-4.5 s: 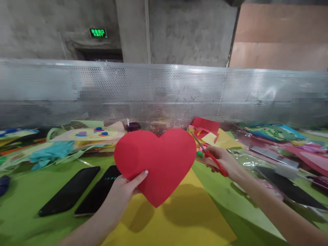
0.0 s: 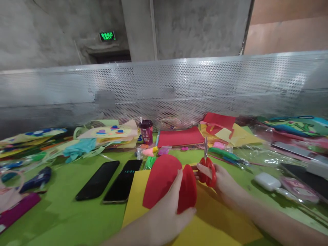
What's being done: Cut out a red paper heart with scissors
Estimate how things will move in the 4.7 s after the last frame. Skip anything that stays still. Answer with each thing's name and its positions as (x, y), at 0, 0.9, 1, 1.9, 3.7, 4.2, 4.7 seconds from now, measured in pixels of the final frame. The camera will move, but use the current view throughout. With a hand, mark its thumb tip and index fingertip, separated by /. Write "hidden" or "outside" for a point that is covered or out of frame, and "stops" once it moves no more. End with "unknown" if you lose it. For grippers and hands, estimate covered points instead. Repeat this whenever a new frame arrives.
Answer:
red paper heart: (168, 182) (182, 168) (181, 166) (177, 164) (167, 196) stops
red-handled scissors: (207, 165) (222, 147) (226, 145) (233, 145) hidden (234, 185) (234, 186)
left hand: (194, 211)/(182, 170) (164, 160)/(166, 161) (163, 159)/(165, 160) (160, 159)/(161, 156) (157, 162)/(154, 159) stops
right hand: (194, 167)/(197, 171) (210, 152)/(215, 149) (214, 149)/(217, 148) (222, 142)/(224, 149) unknown

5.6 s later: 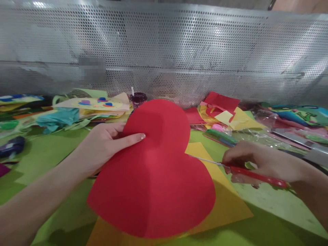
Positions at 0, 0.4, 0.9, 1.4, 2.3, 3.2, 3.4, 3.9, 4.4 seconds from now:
red paper heart: (154, 172) (156, 176) (158, 180) (159, 181) (158, 181) stops
red-handled scissors: (240, 170) (241, 169) (237, 172) (235, 173) (233, 173) stops
left hand: (147, 135)/(145, 132) (147, 137)/(146, 134) (149, 140)/(148, 138) (150, 141)/(150, 138) (149, 141)/(151, 139) stops
right hand: (226, 179)/(235, 177) (227, 178)/(237, 176) (223, 183)/(232, 182) (221, 184)/(232, 182) (220, 184)/(233, 183) stops

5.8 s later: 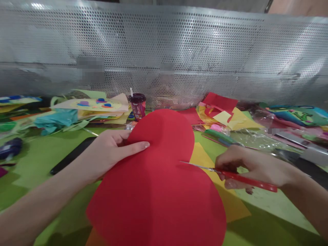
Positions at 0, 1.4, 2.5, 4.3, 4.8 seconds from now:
red-handled scissors: (231, 175) (234, 174) (231, 175) (239, 171) (243, 171)
right hand: (219, 183)/(231, 184) (222, 184)/(233, 182) (219, 185)/(229, 185) (227, 181)/(237, 180) (231, 181)/(240, 179)

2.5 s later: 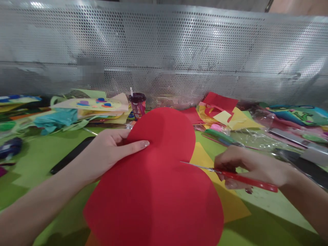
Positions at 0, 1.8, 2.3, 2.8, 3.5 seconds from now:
red-handled scissors: (231, 175) (239, 171) (243, 171) (242, 172) (240, 173)
right hand: (220, 185)/(229, 184) (227, 181)/(237, 180) (231, 181)/(240, 179) (231, 182)/(241, 180) (231, 185)/(240, 181)

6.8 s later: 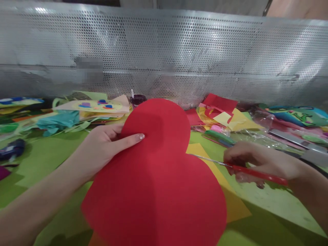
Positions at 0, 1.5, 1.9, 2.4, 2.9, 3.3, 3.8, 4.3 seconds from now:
red paper heart: (154, 177) (180, 184) (182, 186) (182, 186) (180, 187) (181, 188) (181, 187) (168, 164)
left hand: (148, 135)/(145, 131) (157, 153)/(154, 148) (159, 157)/(155, 148) (161, 154)/(157, 150) (162, 155)/(158, 151) (161, 155)/(158, 150) (162, 154)/(157, 150) (150, 140)/(143, 133)
right hand: (231, 179)/(240, 175) (215, 188)/(204, 188) (216, 160)/(209, 164) (217, 174)/(217, 173) (216, 175)/(217, 174) (218, 174)/(219, 175) (217, 171)/(215, 174) (219, 134)/(205, 138)

